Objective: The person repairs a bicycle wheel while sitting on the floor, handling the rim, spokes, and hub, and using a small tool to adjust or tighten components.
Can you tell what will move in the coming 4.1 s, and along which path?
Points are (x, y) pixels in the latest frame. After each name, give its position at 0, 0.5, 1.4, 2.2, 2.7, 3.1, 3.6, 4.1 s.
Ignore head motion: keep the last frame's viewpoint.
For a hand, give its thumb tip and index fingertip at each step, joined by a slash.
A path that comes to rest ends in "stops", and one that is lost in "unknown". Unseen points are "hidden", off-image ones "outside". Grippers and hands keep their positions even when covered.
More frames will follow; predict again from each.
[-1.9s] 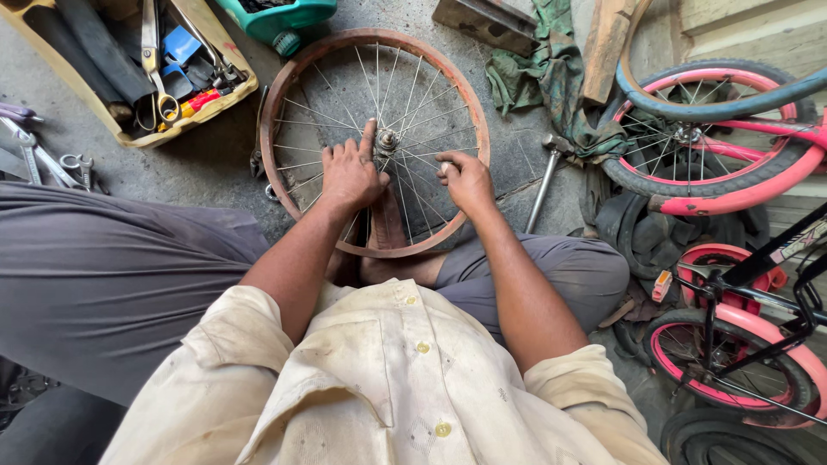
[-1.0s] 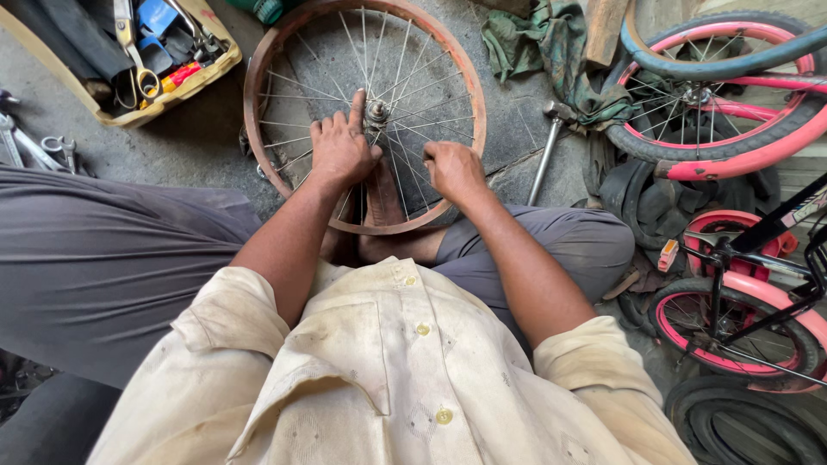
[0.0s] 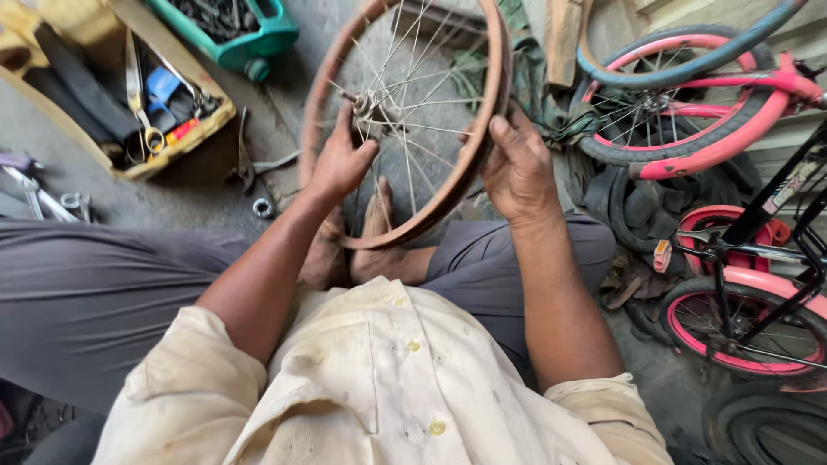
rusty spoked bicycle wheel: (403, 119) (377, 145) (394, 130) (322, 144) (327, 136) (335, 136) (327, 135) (311, 137)
round metal spoke key: (262, 208) (262, 208) hidden (343, 150) (381, 130) (381, 148) (384, 162) hidden
left hand: (373, 145)/(349, 93) (364, 162)/(365, 154) (268, 190)/(266, 192) (340, 158)/(311, 130) (307, 151)/(286, 90) (319, 138)/(322, 77) (306, 128)/(301, 66) (238, 86)/(246, 125)
right hand: (503, 126)/(494, 110) (412, 102)/(389, 74) (452, 73)/(424, 77) (338, 161)/(341, 146) (397, 124)/(386, 129) (394, 136)/(384, 141) (362, 155)/(355, 148) (335, 178)/(314, 153)

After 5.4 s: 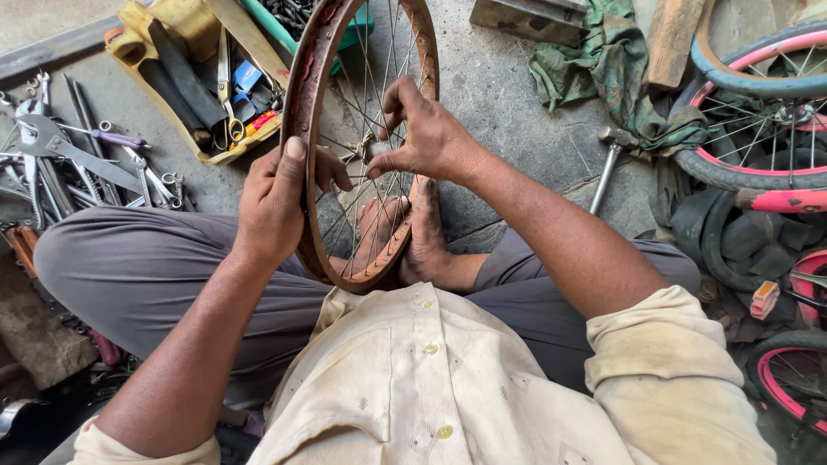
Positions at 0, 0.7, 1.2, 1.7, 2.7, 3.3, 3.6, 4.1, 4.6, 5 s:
rusty spoked bicycle wheel: (363, 136) (380, 135) (378, 135) (375, 141) (368, 154) (365, 155) (361, 154) (352, 155) stops
round metal spoke key: hidden hidden hidden hidden (388, 151) (356, 144) (352, 142) (341, 150) (308, 140) (308, 143)
left hand: (296, 141)/(333, 176) (329, 146)/(351, 183) (322, 145)/(344, 191) (310, 145)/(345, 162) (297, 153)/(291, 104) (291, 169)/(305, 134) (288, 169)/(301, 135) (261, 161)/(278, 130) stops
right hand: (370, 179)/(384, 110) (385, 185)/(397, 154) (368, 189)/(408, 155) (391, 152)/(397, 121) (381, 177)/(391, 159) (341, 168)/(357, 145) (348, 160)/(353, 142) (329, 174)/(343, 152) (308, 161)/(314, 137) (301, 124)/(291, 121)

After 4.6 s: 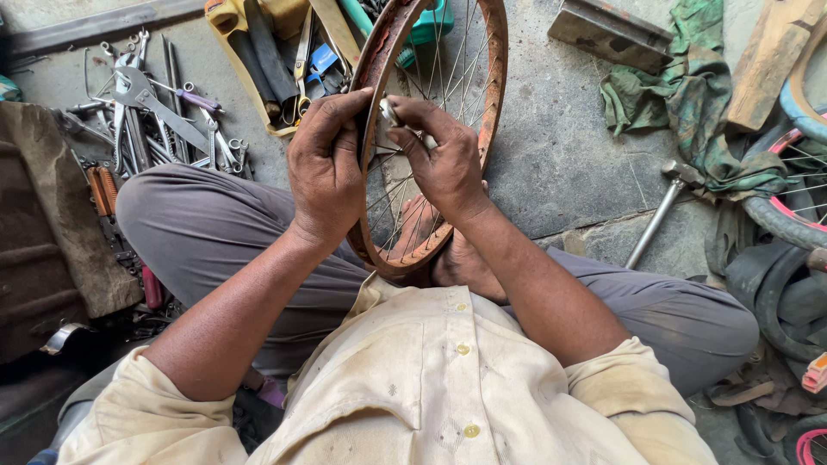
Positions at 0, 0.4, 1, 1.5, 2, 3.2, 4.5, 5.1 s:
round metal spoke key: (389, 112) (388, 116) (403, 111) hidden hidden hidden (444, 98) (465, 141)
left hand: (349, 121)/(369, 97) (353, 124)/(373, 100) (362, 113)/(342, 61) (375, 117)/(357, 73) (372, 114)/(371, 73) (378, 121)/(378, 81) (392, 103)/(392, 93) (368, 104)/(365, 97)
right hand: (387, 132)/(394, 110) (386, 96)/(375, 93) (380, 109)/(398, 79) (403, 114)/(401, 89) (419, 88)/(387, 91) (384, 89)/(403, 86) (456, 96)/(445, 94) (474, 135)/(472, 134)

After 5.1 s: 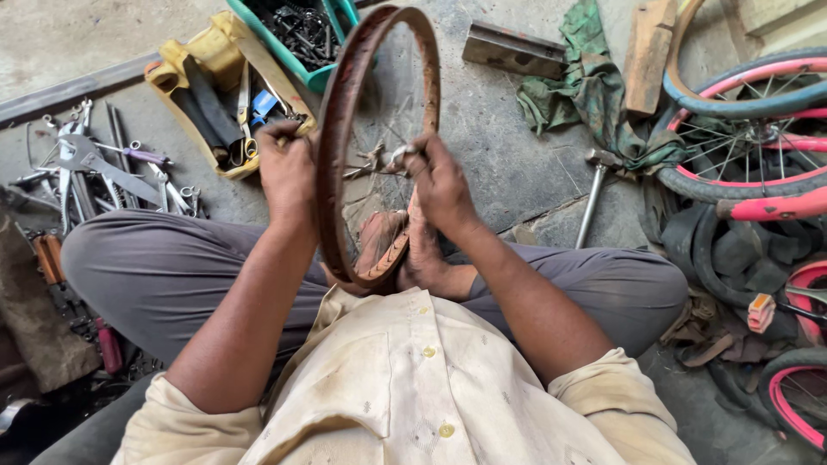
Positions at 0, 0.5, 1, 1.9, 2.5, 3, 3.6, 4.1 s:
rusty spoked bicycle wheel: (377, 150) (386, 150) (381, 156) (404, 158) (393, 157) (397, 159) (389, 159) (381, 152)
round metal spoke key: (402, 156) (405, 159) (392, 167) (418, 164) (425, 160) (469, 170) hidden hidden
left hand: (310, 133)/(306, 128) (384, 170)/(377, 173) (373, 205)/(364, 208) (348, 159)/(350, 168) (327, 170)/(332, 175) (369, 166)/(371, 172) (373, 173)/(373, 192) (302, 128)/(303, 111)
right hand: (409, 150)/(407, 150) (408, 158)/(410, 155) (394, 166)/(397, 162) (422, 161)/(423, 161) (428, 158)/(427, 156) (477, 160)/(464, 152) (436, 208)/(440, 201) (534, 208)/(538, 205)

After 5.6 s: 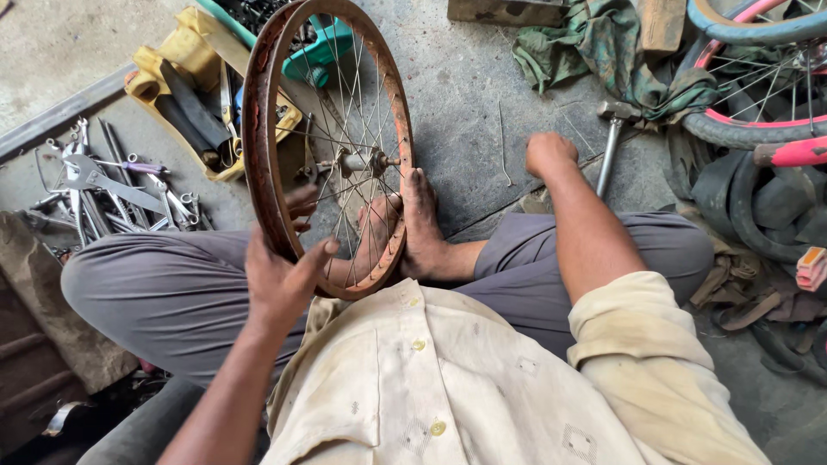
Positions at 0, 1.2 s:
left hand: (340, 239)/(306, 194) (276, 120)/(318, 141)
right hand: (535, 155)/(531, 147) (443, 146)/(434, 141)

